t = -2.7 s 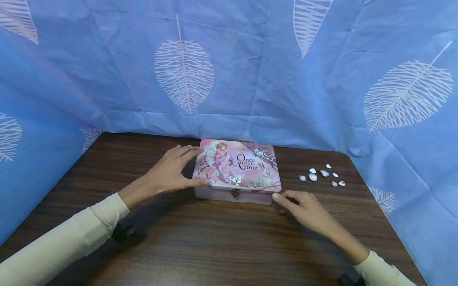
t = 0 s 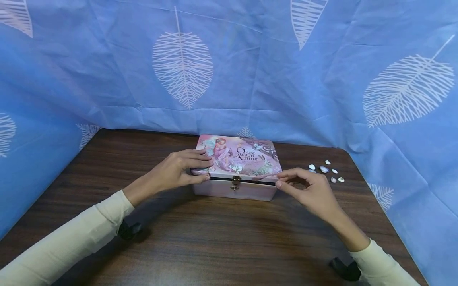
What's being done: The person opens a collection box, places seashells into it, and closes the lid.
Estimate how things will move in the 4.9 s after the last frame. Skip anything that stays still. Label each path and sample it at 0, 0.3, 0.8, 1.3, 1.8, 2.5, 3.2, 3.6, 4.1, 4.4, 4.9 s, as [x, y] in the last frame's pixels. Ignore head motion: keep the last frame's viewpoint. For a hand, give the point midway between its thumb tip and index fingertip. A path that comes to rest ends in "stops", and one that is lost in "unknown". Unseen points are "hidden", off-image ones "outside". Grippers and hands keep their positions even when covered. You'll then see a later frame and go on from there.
left hand: [214, 172] [214, 171] [214, 165] [215, 156] [213, 141] [210, 114] [204, 112] [205, 111] [206, 110] [207, 113] [208, 123]
right hand: [283, 180] [285, 173] [288, 168] [292, 159] [296, 147] [298, 127] [292, 128] [291, 127] [290, 124] [289, 123] [283, 130]

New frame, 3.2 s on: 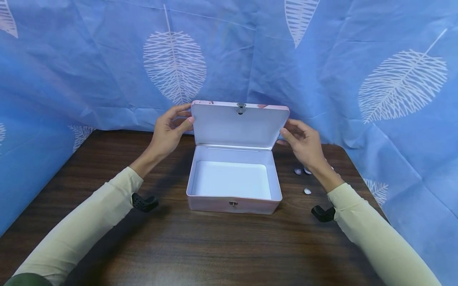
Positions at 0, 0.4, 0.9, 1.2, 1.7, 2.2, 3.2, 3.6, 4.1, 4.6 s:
pink tin box with hinged lid: [235, 162] [236, 160] [235, 161] [235, 162] [235, 172] [234, 180] stops
left hand: [197, 112] [198, 111] [199, 110] [201, 112] [203, 122] [203, 133] [199, 137] [197, 141] [194, 148] [194, 157]
right hand: [286, 127] [286, 125] [285, 122] [284, 122] [278, 128] [274, 140] [284, 150] [296, 154] [308, 158] [316, 162]

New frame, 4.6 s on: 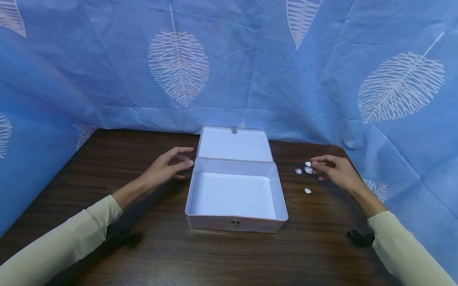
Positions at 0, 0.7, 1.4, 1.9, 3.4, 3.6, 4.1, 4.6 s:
small cream-white seashell: [337, 176] [337, 176] [337, 176] [337, 176] [336, 179] [336, 178] [331, 170] [323, 168]
left hand: [197, 156] [200, 172] [201, 177] stops
right hand: [316, 161] [331, 167] [345, 172] [343, 174] [344, 178] [343, 177] [337, 170] [329, 167]

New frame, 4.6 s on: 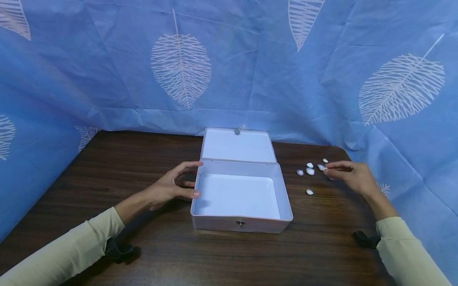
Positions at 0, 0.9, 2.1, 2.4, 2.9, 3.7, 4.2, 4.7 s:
small cream-white seashell: [324, 169] [305, 164] [276, 168] [273, 169] [260, 175] [242, 200] stops
right hand: [330, 168] [313, 162] [281, 168] [278, 170] [267, 175] [263, 176] [277, 169] [297, 163]

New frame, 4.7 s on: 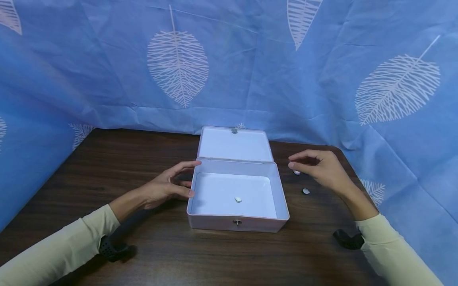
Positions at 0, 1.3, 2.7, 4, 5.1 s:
small white seashell with purple inside: [329, 169] [329, 169] [328, 167] [321, 161] [291, 159]
right hand: [294, 162] [339, 167] [335, 167] [326, 162] [296, 160]

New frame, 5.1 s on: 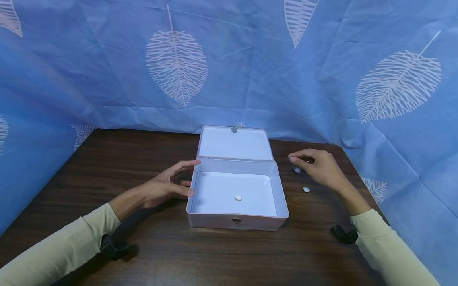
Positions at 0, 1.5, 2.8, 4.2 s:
small white seashell with purple inside: [290, 157] [248, 169] [252, 200] [252, 200]
right hand: [295, 158] [255, 170] [274, 167] [311, 176]

